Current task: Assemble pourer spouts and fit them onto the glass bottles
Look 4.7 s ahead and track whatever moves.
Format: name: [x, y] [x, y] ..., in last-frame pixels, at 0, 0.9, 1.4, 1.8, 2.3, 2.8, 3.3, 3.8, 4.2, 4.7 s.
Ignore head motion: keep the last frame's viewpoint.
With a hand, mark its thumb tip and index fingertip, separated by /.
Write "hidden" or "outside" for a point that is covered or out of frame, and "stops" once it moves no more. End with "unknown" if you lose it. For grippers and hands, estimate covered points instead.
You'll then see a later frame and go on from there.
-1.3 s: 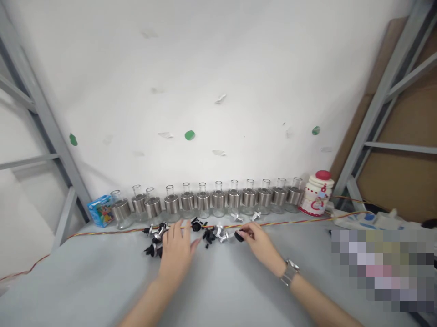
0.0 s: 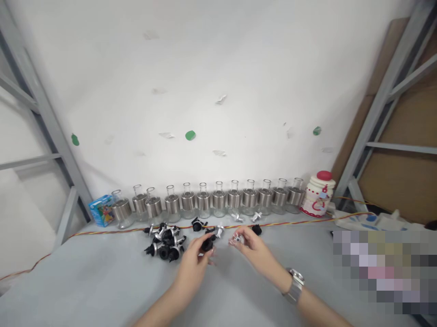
black pourer base: [207, 244] [217, 259] [212, 250] [212, 261] [213, 268] [211, 269] [209, 270] [211, 269] [213, 268] [208, 262]
silver pourer spout: [236, 238] [224, 256] [220, 253] [219, 261] [217, 268] [221, 279] [214, 269] [217, 280] [217, 266] [215, 262]
left hand: [212, 249]/[212, 234] [221, 267]/[226, 253] [213, 240]/[211, 249] [212, 246]/[214, 264] [212, 251]/[214, 270] [216, 257]/[216, 281] [213, 244]/[212, 270] [210, 252]/[211, 282] [212, 248]/[213, 274] [210, 240]/[208, 264]
right hand: [234, 240]/[234, 239] [228, 249]/[227, 251] [224, 253]/[226, 255] [224, 266]/[222, 278] [228, 278]/[216, 281] [219, 286]/[231, 305] [220, 280]/[218, 272] [228, 279]/[224, 295] [222, 253]/[227, 278] [222, 270]/[219, 262]

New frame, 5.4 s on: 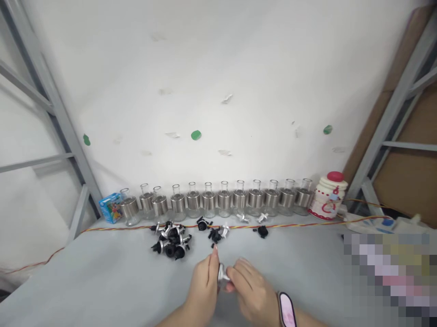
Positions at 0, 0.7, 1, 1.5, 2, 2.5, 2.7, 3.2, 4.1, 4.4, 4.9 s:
black pourer base: [215, 262] [216, 263] [214, 266] [221, 264] [221, 262] [222, 259] [225, 260] [230, 262] [229, 263] [224, 257] [208, 244]
silver pourer spout: [223, 274] [223, 262] [220, 260] [224, 263] [224, 271] [227, 259] [232, 262] [230, 254] [225, 250] [224, 249] [207, 234]
left hand: [217, 252]/[221, 280] [218, 244]/[215, 274] [216, 251]/[213, 275] [218, 248]/[219, 274] [219, 258]/[221, 281] [215, 241]/[218, 274] [219, 244]/[227, 269] [225, 253]/[226, 271] [223, 245]/[234, 262] [224, 242]/[222, 252] [210, 233]/[210, 237]
right hand: [234, 278]/[225, 281] [231, 248]/[232, 276] [227, 270]/[223, 256] [230, 256]/[230, 269] [231, 268]/[236, 285] [231, 252]/[234, 271] [233, 249]/[232, 267] [235, 250]/[233, 266] [231, 252]/[233, 266] [240, 239]/[233, 239] [238, 246]/[225, 236]

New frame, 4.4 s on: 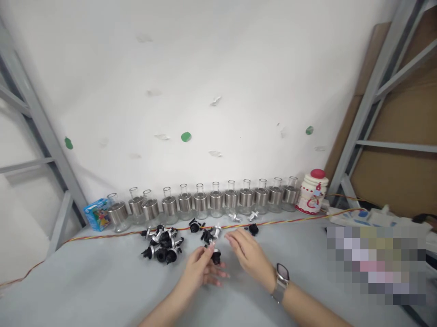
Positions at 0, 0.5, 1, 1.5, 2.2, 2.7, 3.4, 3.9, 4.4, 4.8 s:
black pourer base: [216, 258] [201, 246] [198, 245] [189, 242] [192, 242] [194, 246] [216, 268] [218, 269] [211, 268] [199, 265]
silver pourer spout: [216, 250] [199, 236] [199, 238] [188, 234] [195, 237] [196, 241] [219, 257] [220, 257] [214, 258] [202, 256]
small metal spout flap: hidden hidden hidden hidden hidden [217, 238] [221, 245] [221, 248] [216, 247] hidden
left hand: [215, 243]/[215, 253] [201, 235]/[202, 238] [199, 234]/[202, 238] [186, 229]/[191, 234] [189, 230]/[194, 234] [195, 231]/[199, 236] [222, 253]/[221, 260] [223, 254]/[225, 259] [213, 244]/[219, 258] [204, 237]/[206, 257]
right hand: [231, 239]/[225, 239] [230, 246]/[217, 237] [231, 246]/[219, 235] [222, 238]/[210, 234] [206, 247]/[204, 250] [217, 236]/[216, 238] [224, 243]/[221, 242] [222, 244]/[219, 244] [223, 255]/[213, 242] [259, 213]/[253, 211]

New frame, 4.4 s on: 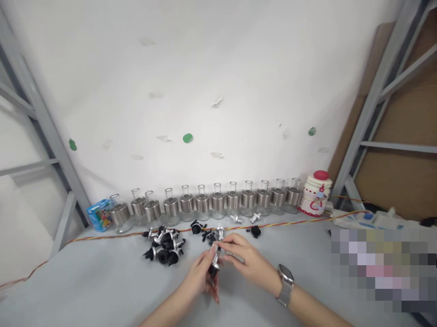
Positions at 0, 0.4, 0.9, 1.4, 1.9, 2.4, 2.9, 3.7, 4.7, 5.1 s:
black pourer base: [213, 270] [201, 268] [185, 250] [187, 247] [202, 252] [205, 260] [220, 265] hidden hidden hidden
silver pourer spout: [216, 260] [203, 258] [185, 243] [193, 244] [201, 245] [205, 254] [214, 260] [220, 261] stops
small black spout cap: hidden hidden hidden hidden [230, 236] [231, 240] [223, 254] [223, 260] [222, 266] [222, 266]
black pourer base: [211, 237] [211, 237] [211, 237] [213, 241] [215, 245] [215, 239] stops
left hand: [215, 246]/[221, 260] [206, 239]/[207, 259] [184, 229]/[191, 241] [188, 230]/[188, 240] [201, 235]/[207, 237] [211, 243]/[207, 258] [225, 258]/[226, 253] [224, 265]/[224, 265] [227, 273]/[227, 269] [225, 269]/[223, 268]
right hand: [225, 257]/[214, 244] [262, 215]/[255, 213] [232, 233]/[224, 229] [201, 236]/[202, 240] [227, 239]/[227, 241] [234, 236]/[236, 238] [229, 245]/[233, 257] [227, 254]/[235, 262] [225, 258]/[236, 264] [224, 258]/[234, 264]

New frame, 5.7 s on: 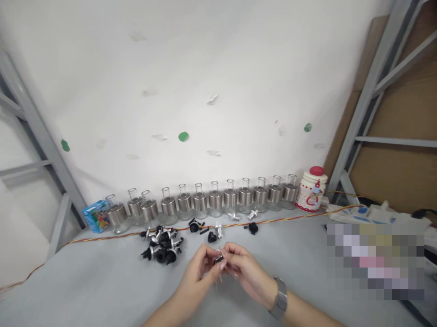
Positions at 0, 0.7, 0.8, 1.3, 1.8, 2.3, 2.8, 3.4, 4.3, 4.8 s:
left hand: [223, 263]/[220, 261] [223, 265]/[222, 264] [222, 264]/[223, 265] [220, 268]/[223, 267] [222, 272]/[223, 267] [220, 272]/[222, 268] [220, 271]/[224, 267] [222, 273]/[222, 266] [218, 272]/[221, 267] [217, 275]/[222, 270]

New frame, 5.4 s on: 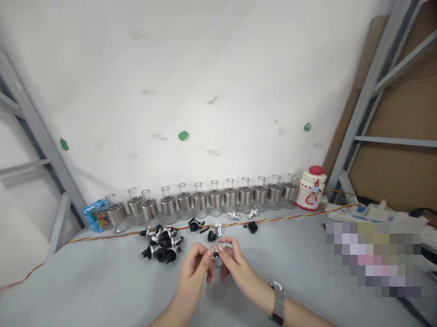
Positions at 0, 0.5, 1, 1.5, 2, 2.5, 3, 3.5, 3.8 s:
black pourer base: hidden [228, 270] [231, 273] [228, 266] [201, 254] [180, 245] stops
silver pourer spout: [216, 258] [224, 264] [227, 267] [223, 260] [183, 241] [180, 241] [178, 242] stops
black pourer base: [253, 227] [253, 227] [253, 227] [253, 227] [253, 227] [253, 227] [245, 220] [213, 250] [207, 243]
left hand: [210, 250]/[208, 263] [212, 247]/[216, 256] [218, 256]/[223, 257] [213, 244]/[215, 251] [185, 229]/[183, 238] [179, 228]/[176, 223] [192, 234]/[191, 215] [216, 259]/[216, 242] [211, 245]/[211, 236]
right hand: [220, 247]/[219, 247] [222, 246]/[217, 259] [224, 240]/[218, 255] [225, 238]/[220, 253] [236, 226]/[235, 224] [252, 221]/[253, 222] [245, 216]/[248, 219] [230, 229]/[227, 234] [259, 218]/[252, 211]

